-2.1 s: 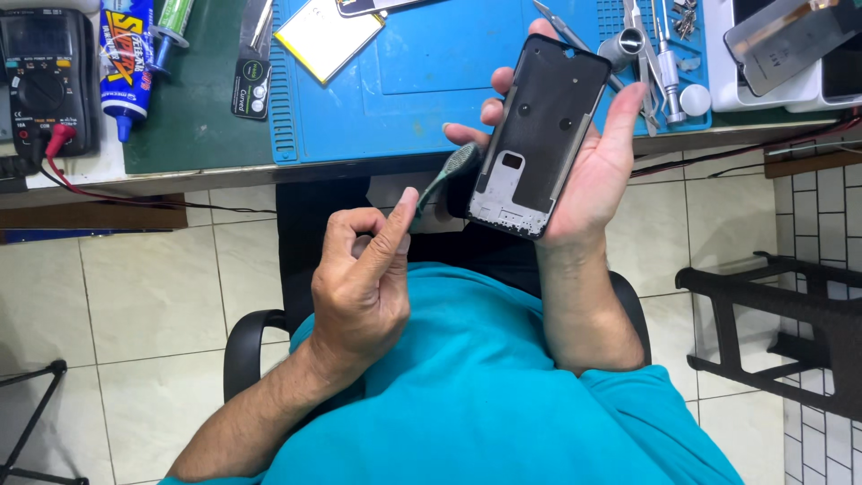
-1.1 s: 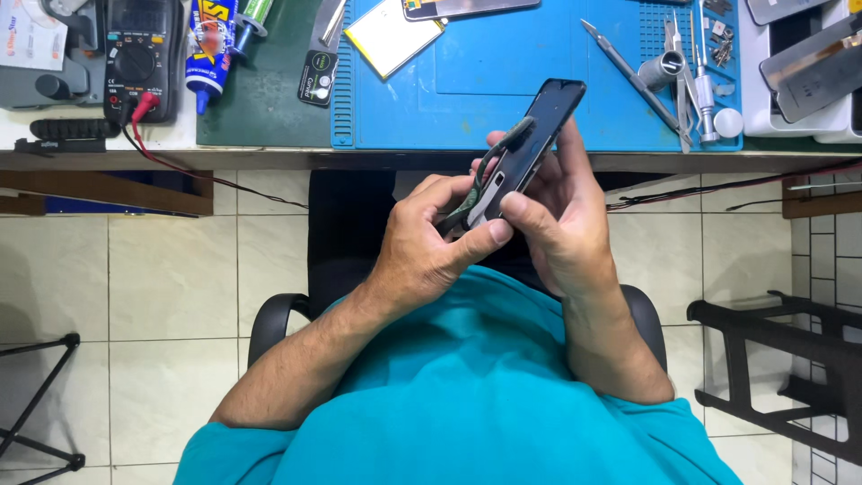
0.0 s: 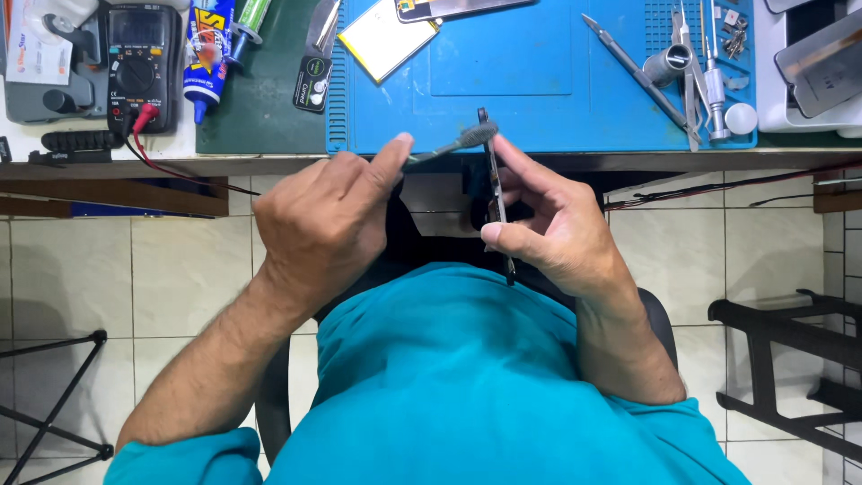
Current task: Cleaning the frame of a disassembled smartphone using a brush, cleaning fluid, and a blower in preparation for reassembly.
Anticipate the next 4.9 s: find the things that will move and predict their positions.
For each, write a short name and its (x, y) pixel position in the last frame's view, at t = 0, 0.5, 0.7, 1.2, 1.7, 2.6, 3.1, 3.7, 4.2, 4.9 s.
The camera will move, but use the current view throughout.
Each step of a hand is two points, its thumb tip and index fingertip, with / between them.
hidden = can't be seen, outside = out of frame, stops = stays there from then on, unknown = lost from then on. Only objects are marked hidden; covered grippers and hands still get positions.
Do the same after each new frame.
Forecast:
disassembled smartphone frame: (497, 195) (509, 188) (505, 191) (543, 142) (628, 109) (635, 114) (642, 120) (610, 131) (604, 130) (598, 181)
dark green toothbrush: (420, 158) (438, 190) (445, 203) (432, 167) (516, 173) (552, 186) (503, 141) (597, 186) (600, 216) (599, 225)
left hand: (379, 164)/(407, 143) (388, 179)/(424, 157) (394, 185)/(427, 162) (410, 191)/(412, 155) (490, 208)/(495, 178) (517, 205)/(520, 178) (485, 177)/(488, 149) (568, 145)/(558, 129) (582, 177)/(565, 141) (562, 187)/(573, 181)
right hand: (485, 231)/(497, 138) (495, 223)/(507, 134) (495, 230)/(505, 139) (571, 159)/(519, 132) (702, 123)/(640, 67) (707, 124)/(657, 71) (716, 125)/(655, 73) (675, 127)/(616, 105) (667, 123)/(606, 98) (570, 208)/(591, 179)

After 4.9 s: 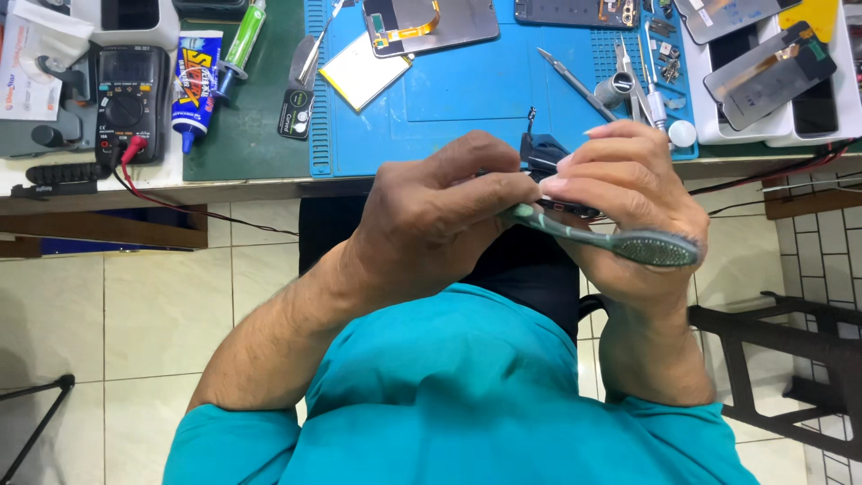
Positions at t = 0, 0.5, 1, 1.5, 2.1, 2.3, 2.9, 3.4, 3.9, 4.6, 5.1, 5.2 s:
disassembled smartphone frame: (555, 189) (559, 200) (569, 172) (576, 171) (571, 171) (573, 171) (563, 181) (552, 173) (552, 188) (542, 178) stops
dark green toothbrush: (559, 226) (539, 179) (510, 220) (496, 207) (500, 217) (503, 217) (487, 210) (487, 198) (490, 210) (486, 214) (478, 201) (500, 234)
left hand: (525, 196)/(533, 189) (534, 213)/(529, 176) (478, 231)/(484, 199) (473, 224)/(477, 197) (474, 221)/(476, 196) (474, 230)/(483, 208) (462, 218)/(464, 192) (468, 222)/(472, 195) (462, 221)/(473, 200) (459, 224)/(469, 203) (459, 220)/(469, 199) (470, 231)/(480, 210)
right hand: (534, 214)/(549, 188) (539, 201)/(550, 192) (565, 182)/(580, 170) (569, 191)/(585, 171) (567, 182)/(583, 164) (568, 185)/(584, 167) (558, 186)/(572, 171) (548, 183)/(564, 168) (541, 177)/(551, 173) stops

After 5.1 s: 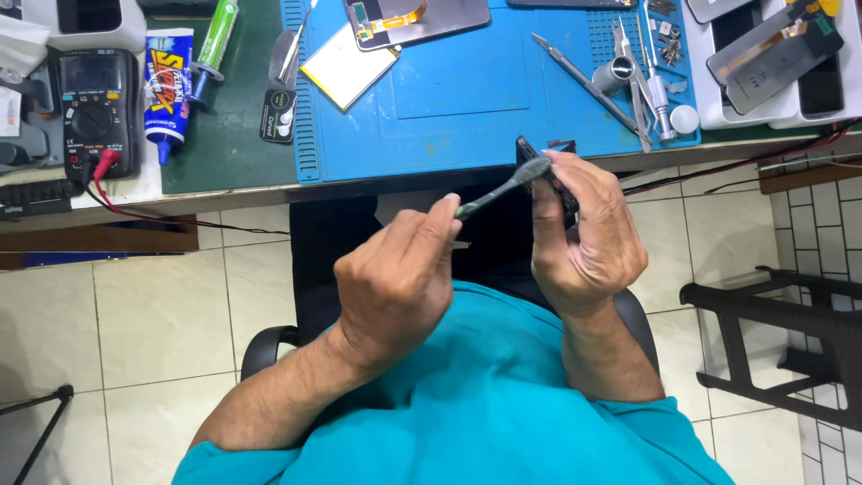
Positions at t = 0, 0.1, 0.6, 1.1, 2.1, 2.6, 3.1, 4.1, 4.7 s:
disassembled smartphone frame: (547, 176) (544, 183) (560, 192) (559, 191) (555, 227) (556, 229) (561, 228) (588, 183) (575, 178)
dark green toothbrush: (475, 205) (500, 239) (482, 205) (492, 213) (488, 238) (501, 274) (515, 296) (456, 234) (466, 237)
left hand: (456, 226)/(466, 204) (468, 237)/(478, 215) (452, 225)/(461, 201) (454, 221)/(466, 196) (461, 244)/(473, 237) (471, 254)/(482, 247) (485, 271)/(496, 259) (434, 248)/(443, 222) (424, 241)/(432, 214)
right hand: (536, 179)/(548, 172) (538, 180)/(550, 173) (548, 189)/(557, 187) (561, 187)/(573, 184) (563, 157)/(556, 163) (560, 160)/(554, 167) (560, 159)/(543, 163) (617, 130)/(605, 132) (604, 124)/(592, 123)

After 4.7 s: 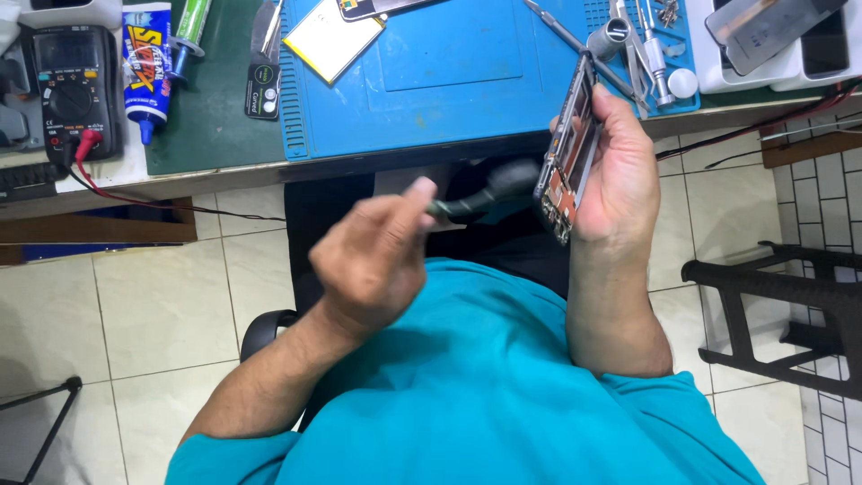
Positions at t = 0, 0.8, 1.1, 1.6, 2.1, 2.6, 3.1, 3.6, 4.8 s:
disassembled smartphone frame: (568, 148) (500, 84) (498, 92) (506, 94) (505, 92) (507, 91) (508, 90) (511, 93) (488, 213)
dark green toothbrush: (455, 207) (293, 177) (368, 183) (376, 181) (399, 197) (400, 190) (435, 205) (320, 140) (418, 171)
left hand: (412, 213)/(419, 185) (280, 203)/(275, 174) (350, 199)/(344, 171) (367, 200)/(361, 172) (373, 208)/(365, 181) (375, 205)/(372, 182) (407, 214)/(405, 190) (313, 169)/(310, 148) (394, 181)/(391, 166)
right hand: (597, 89)/(585, 89) (576, 19)/(576, 1) (559, 38)/(564, 28) (569, 36)/(576, 27) (567, 37)/(570, 29) (566, 36)/(572, 31) (566, 33)/(571, 30) (572, 38)/(575, 34) (484, 167)/(485, 140)

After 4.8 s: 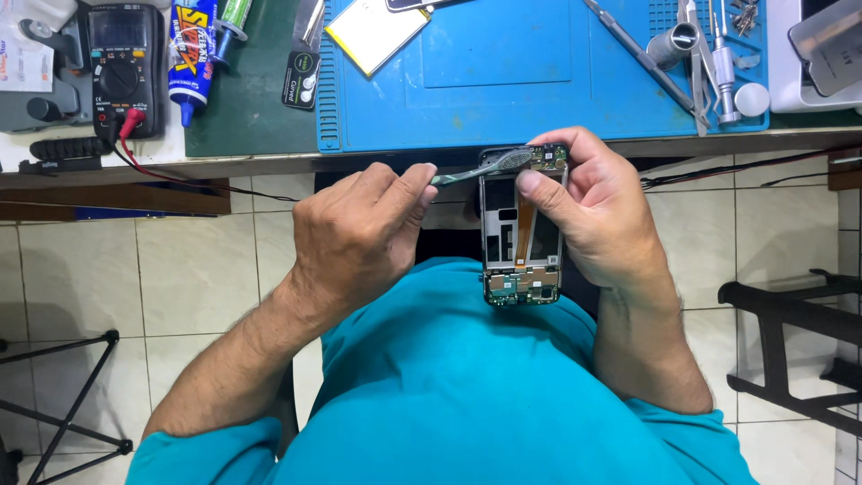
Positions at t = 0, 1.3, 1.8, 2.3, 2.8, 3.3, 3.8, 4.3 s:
disassembled smartphone frame: (523, 225) (533, 231) (535, 226) (534, 226) (527, 221) (526, 231) (529, 231) (521, 205)
dark green toothbrush: (454, 176) (460, 179) (461, 179) (450, 184) (403, 204) (440, 206) (434, 203) (272, 94)
left hand: (429, 185)/(427, 169) (438, 184)/(430, 174) (430, 186)/(421, 177) (422, 194)/(419, 180) (383, 217)/(377, 198) (418, 212)/(412, 198) (401, 203)/(398, 193) (273, 126)/(266, 119)
right hand: (524, 177)/(528, 148) (518, 186)/(517, 164) (520, 182)/(521, 157) (522, 177)/(522, 152) (518, 171)/(524, 140) (520, 183)/(524, 148) (519, 179)/(526, 146) (522, 148)/(512, 113)

